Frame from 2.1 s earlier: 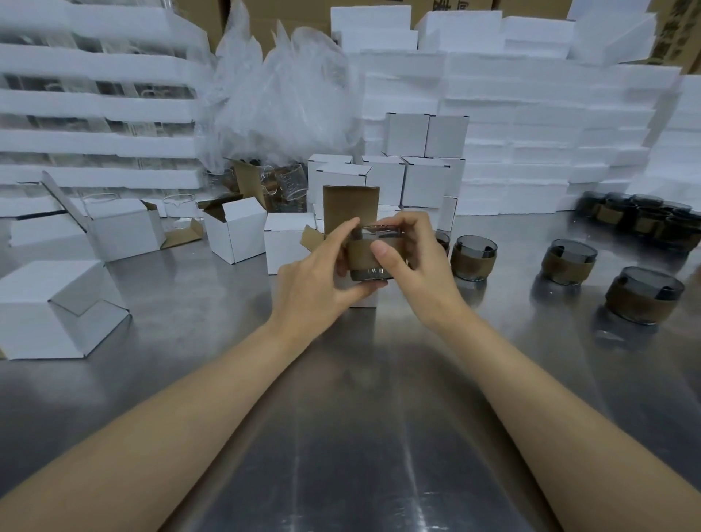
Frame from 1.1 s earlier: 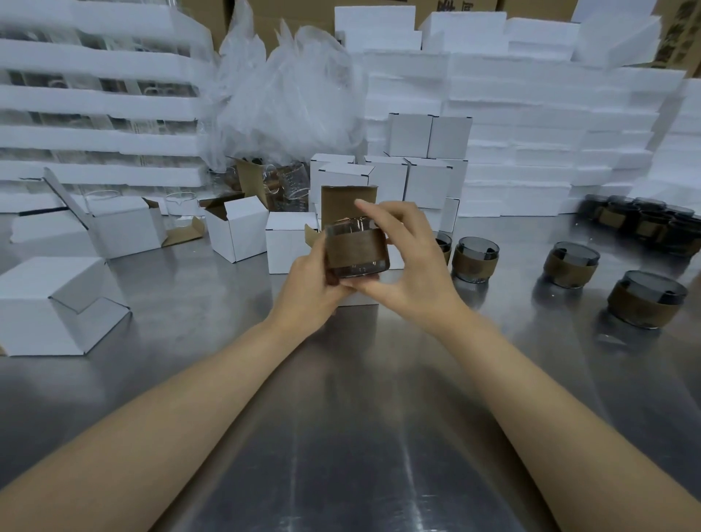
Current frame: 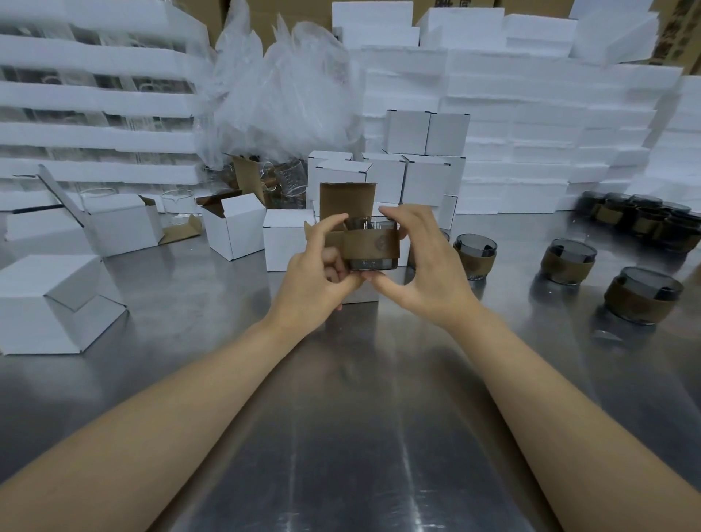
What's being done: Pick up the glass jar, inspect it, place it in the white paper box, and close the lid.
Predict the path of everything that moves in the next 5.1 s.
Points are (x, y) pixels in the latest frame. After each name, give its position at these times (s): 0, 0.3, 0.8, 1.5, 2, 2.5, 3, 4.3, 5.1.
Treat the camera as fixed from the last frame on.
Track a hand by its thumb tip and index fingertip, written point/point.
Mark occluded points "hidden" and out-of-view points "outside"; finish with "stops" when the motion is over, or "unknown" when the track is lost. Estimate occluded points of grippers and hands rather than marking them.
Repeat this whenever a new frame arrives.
smoked glass jar with brown sleeve: (370, 243) (374, 230) (371, 239) (366, 234) (362, 245) (371, 225) (370, 231) (352, 228) (361, 220)
white paper box: (350, 274) (350, 274) (350, 274) (350, 274) (350, 274) (350, 274) (350, 274) (350, 274) (365, 281)
left hand: (362, 270)/(347, 210) (366, 259)/(341, 202) (362, 271)/(347, 200) (372, 270)/(347, 205) (358, 276)/(352, 210) (367, 264)/(335, 192) (369, 250)/(343, 197) (323, 230)/(322, 196) (341, 252)/(333, 241)
right hand: (366, 270)/(382, 205) (369, 259)/(395, 207) (368, 264)/(382, 216) (369, 262)/(382, 197) (363, 272)/(375, 211) (385, 226)/(380, 207) (405, 202)/(360, 251) (373, 219)/(365, 206) (385, 204)/(385, 204)

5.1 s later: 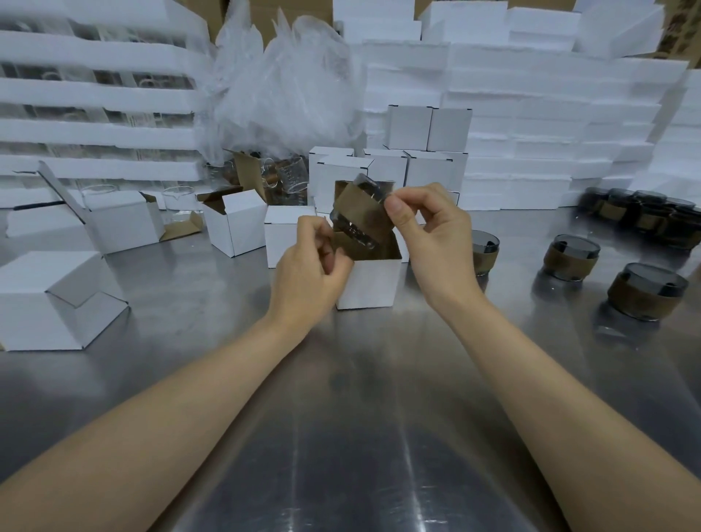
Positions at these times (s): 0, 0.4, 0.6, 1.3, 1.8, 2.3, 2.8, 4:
smoked glass jar with brown sleeve: (363, 215) (362, 238) (357, 251) hidden hidden hidden hidden hidden
white paper box: (367, 276) (361, 280) (361, 280) (366, 279) (365, 276) (361, 274) (363, 271) (392, 185)
left hand: (343, 248)/(335, 237) (329, 252)/(319, 244) (333, 250)/(324, 238) (350, 247)/(361, 249) (358, 252)/(333, 235) (348, 244)/(362, 243) (334, 234)/(351, 233) (228, 232)/(191, 227)
right hand: (387, 199)/(387, 199) (374, 233)/(371, 234) (364, 251)/(364, 254) (388, 243)/(385, 219) (382, 235)/(377, 237) (379, 250)/(366, 240) (363, 283)/(375, 242) (401, 237)/(398, 212)

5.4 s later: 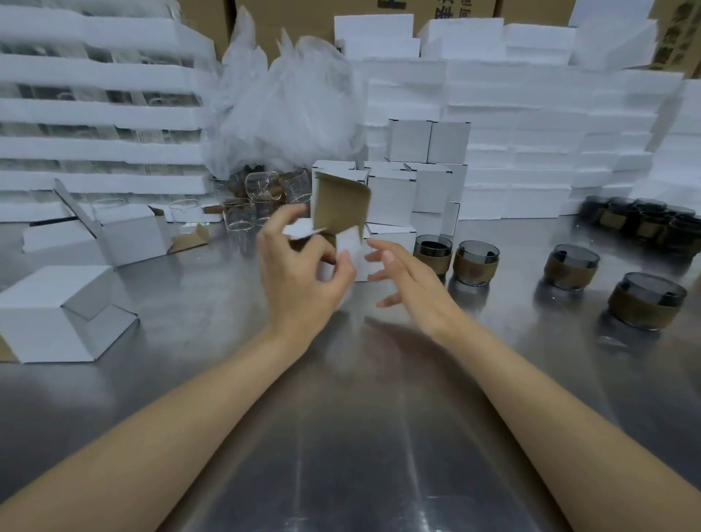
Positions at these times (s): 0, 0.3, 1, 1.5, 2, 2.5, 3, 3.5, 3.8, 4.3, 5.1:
smoked glass jar with brown sleeve: (433, 256) (433, 256) (433, 256) (433, 256) (429, 273) (442, 243) (384, 249) (378, 245) (366, 245) (359, 255) (379, 252)
white paper box: (332, 255) (357, 290) (368, 280) (369, 278) (367, 277) (368, 278) (370, 286) stops
left hand: (343, 248)/(329, 260) (364, 260)/(359, 247) (338, 257)/(334, 237) (370, 277)/(340, 257) (367, 275)/(330, 244) (366, 277)/(333, 245) (378, 272)/(349, 221) (375, 265)/(347, 219) (373, 261)/(348, 218) (365, 276)/(351, 224) (370, 274)/(351, 222)
right hand: (382, 250)/(365, 241) (366, 262)/(365, 241) (400, 250)/(393, 245) (417, 246)/(400, 248) (420, 268)/(417, 241) (420, 249)/(464, 222) (378, 267)/(409, 222) (374, 264)/(398, 212) (367, 265)/(375, 209) (358, 275)/(380, 206) (379, 274)/(398, 227)

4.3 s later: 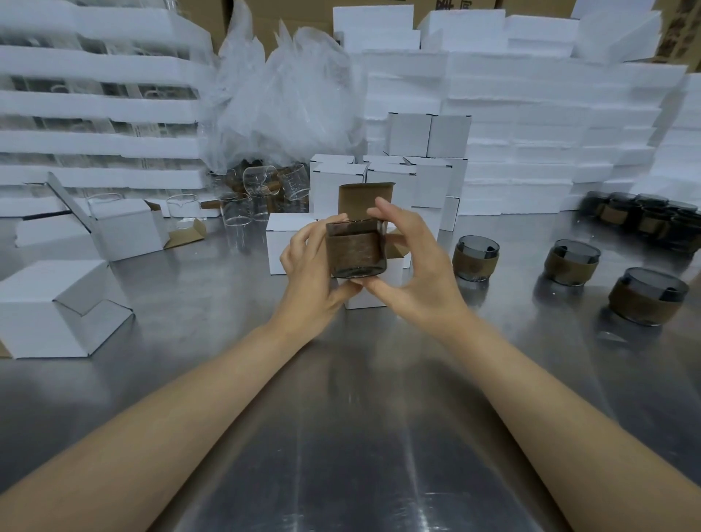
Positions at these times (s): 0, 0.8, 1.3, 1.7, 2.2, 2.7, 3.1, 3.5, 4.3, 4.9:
smoked glass jar with brown sleeve: (356, 248) (376, 245) (380, 245) (378, 246) (379, 236) (371, 246) (376, 245) (371, 240) (370, 239) (366, 245)
left hand: (363, 270)/(349, 218) (368, 269)/(349, 216) (375, 266)/(362, 212) (378, 267)/(349, 208) (361, 263)/(352, 203) (362, 271)/(354, 209) (364, 271)/(352, 212) (373, 269)/(351, 209) (376, 267)/(344, 206) (352, 268)/(345, 199)
right hand: (356, 270)/(378, 199) (377, 269)/(397, 221) (373, 273)/(390, 214) (366, 276)/(383, 221) (374, 261)/(400, 210) (370, 266)/(388, 213) (373, 266)/(390, 216) (376, 265)/(382, 210) (397, 236)/(377, 235) (378, 273)/(377, 202)

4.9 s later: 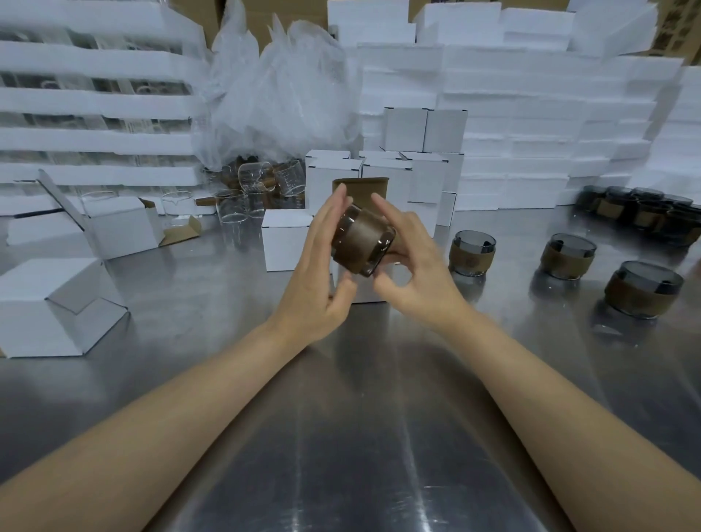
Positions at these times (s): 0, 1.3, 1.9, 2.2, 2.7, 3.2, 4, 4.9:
left hand: (348, 264)/(341, 194) (367, 256)/(334, 191) (364, 252)/(340, 195) (364, 252)/(339, 195) (356, 255)/(345, 234) (322, 235)/(311, 208) (347, 250)/(337, 209) (353, 259)/(359, 254)
right hand: (374, 269)/(373, 197) (375, 241)/(381, 199) (381, 237)/(385, 201) (380, 237)/(382, 201) (380, 248)/(371, 233) (430, 228)/(430, 196) (393, 245)/(385, 221) (365, 279)/(363, 252)

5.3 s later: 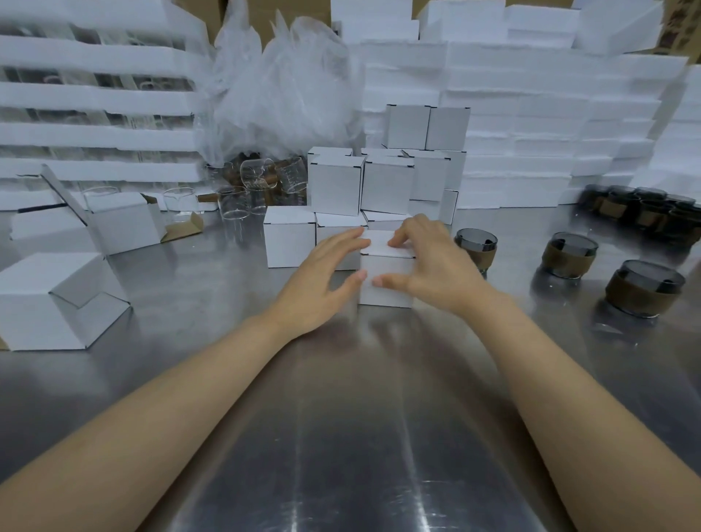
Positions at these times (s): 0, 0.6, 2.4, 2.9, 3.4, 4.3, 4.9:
white paper box: (387, 270) (439, 255) (435, 229) stops
white paper box: (60, 302) (60, 302) (60, 302) (71, 291) (368, 221) (364, 269) (359, 268)
left hand: (364, 268)/(369, 240) (349, 271)/(363, 260) unknown
right hand: (371, 277)/(393, 246) (441, 251)/(445, 229) (240, 266)/(221, 243) (78, 305)/(118, 237) (352, 264)/(399, 211) (388, 230)/(389, 237) (386, 242)/(379, 263)

